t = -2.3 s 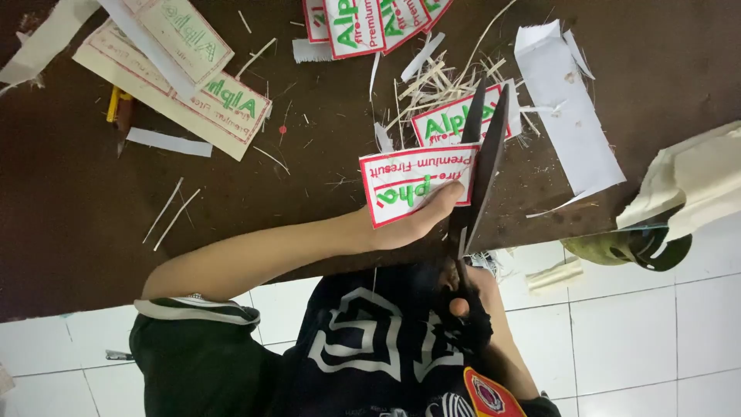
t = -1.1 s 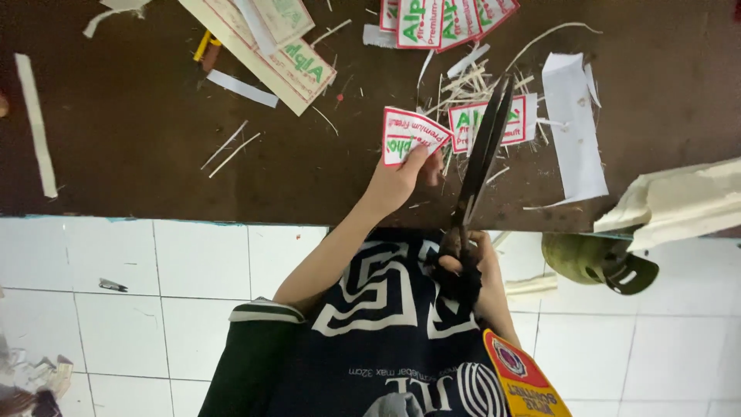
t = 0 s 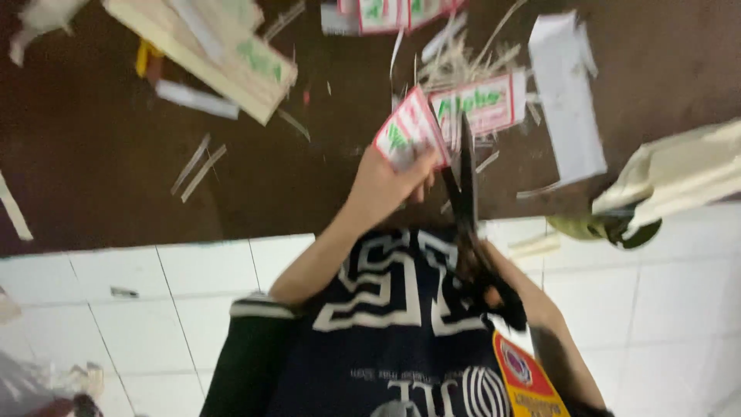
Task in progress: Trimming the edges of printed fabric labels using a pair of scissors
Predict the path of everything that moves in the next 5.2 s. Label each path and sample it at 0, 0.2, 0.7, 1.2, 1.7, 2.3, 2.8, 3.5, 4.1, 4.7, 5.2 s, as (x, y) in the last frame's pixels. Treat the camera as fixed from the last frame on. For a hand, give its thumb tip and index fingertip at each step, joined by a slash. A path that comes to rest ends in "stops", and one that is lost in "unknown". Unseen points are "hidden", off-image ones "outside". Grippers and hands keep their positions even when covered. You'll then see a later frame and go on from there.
large black scissors: (468, 220) (477, 213) (476, 201) (467, 195) (467, 193) (465, 195) (467, 198) (464, 197) stops
red-bordered Alpha fabric label: (411, 134) (425, 129) (436, 134) (428, 135) (426, 132) (421, 132) (424, 138) (421, 140) (423, 140) (417, 132) (415, 125)
left hand: (435, 149)/(429, 158) (454, 152)/(445, 152) (460, 157)/(454, 168) (451, 160)/(447, 150) (449, 159)/(449, 146) (441, 166)/(440, 143) (452, 166)/(444, 144) (444, 167)/(442, 151) (446, 165)/(445, 153) (435, 161)/(437, 162) (441, 148)/(439, 135)
right hand: (481, 287)/(477, 233) (498, 299)/(462, 228) (500, 281)/(464, 228) (494, 303)/(464, 226) (491, 298)/(456, 220) (490, 304)/(456, 223) (493, 301)/(460, 222) (490, 295)/(457, 222) (484, 292)/(457, 220) (466, 280)/(460, 227) (452, 274)/(471, 221)

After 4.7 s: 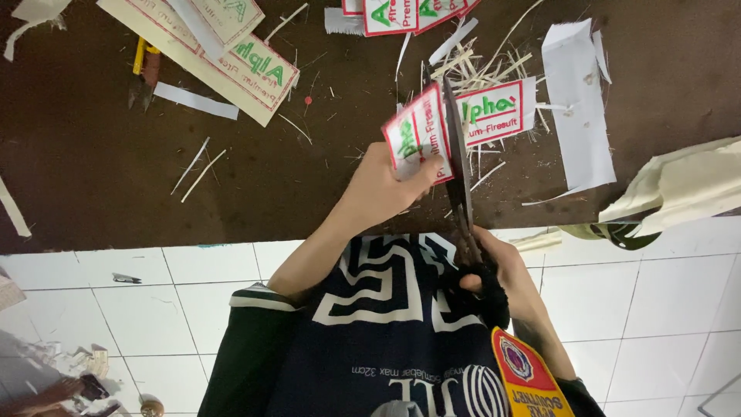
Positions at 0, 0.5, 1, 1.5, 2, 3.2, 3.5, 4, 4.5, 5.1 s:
large black scissors: (460, 199) (462, 198) (464, 204) (462, 202) (464, 196) (472, 196) (475, 186) (481, 189) (503, 192) (511, 185)
red-bordered Alpha fabric label: (418, 136) (415, 130) (415, 129) (415, 128) (424, 144) (440, 169) (431, 158) (402, 125) outside outside
left hand: (436, 167)/(437, 168) (442, 156)/(440, 140) (444, 158)/(441, 139) (441, 164)/(438, 145) (448, 174)/(450, 151) (459, 189)/(463, 165) (446, 172)/(451, 156) (416, 141)/(420, 142) outside (470, 115)/(474, 75)
right hand: (461, 288)/(458, 230) (447, 282)/(470, 225) (473, 294)/(456, 259) (461, 288)/(463, 270) (468, 282)/(460, 263) (462, 274)/(466, 267) (462, 269)/(470, 267) (477, 280)/(468, 265) (507, 273)/(483, 266) (480, 251)/(477, 254)

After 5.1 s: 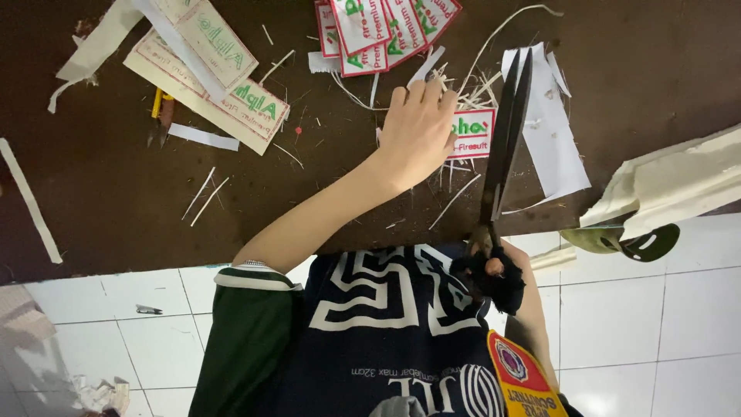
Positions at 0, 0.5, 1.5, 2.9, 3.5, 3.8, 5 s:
large black scissors: (491, 197) (496, 202) (466, 214) stops
red-bordered Alpha fabric label: (457, 134) (452, 110) (412, 89) (407, 104) (413, 106) (414, 110) (418, 122)
left hand: (449, 135)/(447, 100) (433, 128)/(432, 136) (430, 122)/(430, 119) (427, 130)/(428, 136) (428, 133)/(431, 140) (429, 138)/(429, 143) (440, 143)/(435, 148)
right hand: (467, 260)/(466, 264) (464, 269)/(469, 269) (477, 306)/(447, 276) (459, 292)/(455, 281) (471, 307)/(447, 275) (473, 303)/(452, 276) (473, 294)/(456, 271)

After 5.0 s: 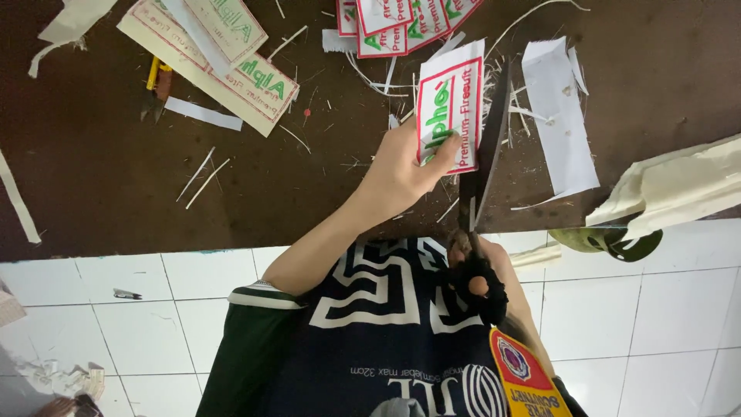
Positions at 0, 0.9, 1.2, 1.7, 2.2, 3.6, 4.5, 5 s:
large black scissors: (472, 203) (480, 200) (477, 203) (479, 203) (472, 201) (477, 200) (491, 209) (477, 212)
red-bordered Alpha fabric label: (449, 110) (458, 118) (451, 119) (457, 134) (447, 134) (454, 158) (419, 144) (433, 147)
left hand: (462, 133)/(455, 139) (458, 134)/(433, 83) (464, 154)/(455, 156) (470, 152)/(457, 164) (450, 131)/(453, 135) (439, 139)/(451, 140) (426, 117)/(419, 125) (448, 124)/(438, 124)
right hand: (479, 288)/(459, 265) (472, 282)/(470, 273) (472, 288)/(465, 275) (475, 292)/(462, 272) (460, 276)/(464, 274) (468, 277)/(461, 263) (503, 305)/(458, 264) (500, 302)/(461, 277)

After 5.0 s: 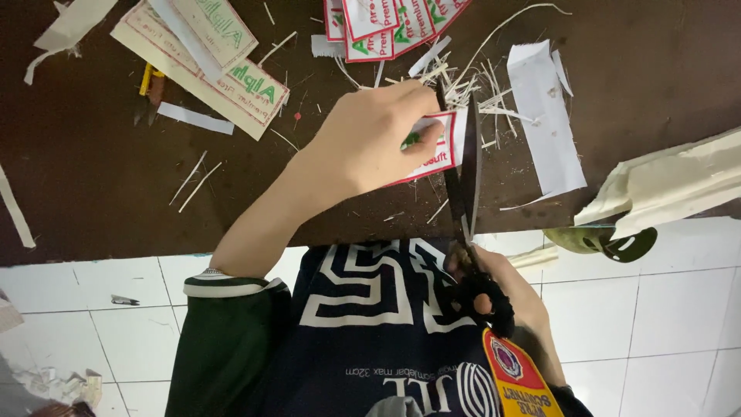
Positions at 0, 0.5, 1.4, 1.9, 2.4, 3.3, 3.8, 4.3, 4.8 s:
red-bordered Alpha fabric label: (419, 148) (419, 157) (411, 160) (408, 159) (407, 160) (443, 86) (417, 75) (433, 89) (443, 102)
left hand: (433, 125)/(423, 125) (435, 133)/(433, 131) (431, 133)/(428, 132) (430, 131)/(426, 131) (429, 126)/(429, 130) (425, 122)/(416, 108) (438, 110)/(445, 121) (457, 134)/(452, 127) (458, 141)/(451, 133)
right hand: (486, 300)/(450, 277) (484, 299)/(448, 277) (470, 303)/(455, 281) (460, 293)/(455, 281) (443, 280)/(459, 283) (484, 286)/(451, 273) (480, 296)/(443, 269) (479, 292)/(449, 270) (477, 290)/(452, 269)

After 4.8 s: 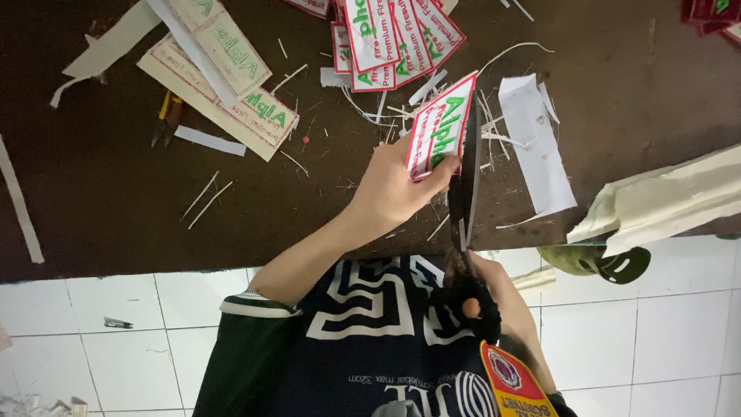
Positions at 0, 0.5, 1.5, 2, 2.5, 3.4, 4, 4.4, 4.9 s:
red-bordered Alpha fabric label: (441, 127) (436, 127) (422, 129) (421, 167) (390, 140) (410, 163) stops
left hand: (455, 162)/(448, 155) (449, 160)/(439, 161) (430, 155)/(431, 166) (424, 179)/(427, 177) (389, 131)/(392, 125) (433, 149)/(423, 135) stops
right hand: (476, 301)/(451, 284) (464, 308)/(454, 287) (469, 300)/(445, 278) (461, 302)/(448, 281) (474, 313)/(444, 286) (473, 318)/(448, 288) (474, 320)/(449, 290) (469, 319)/(448, 291) (467, 312)/(456, 295)

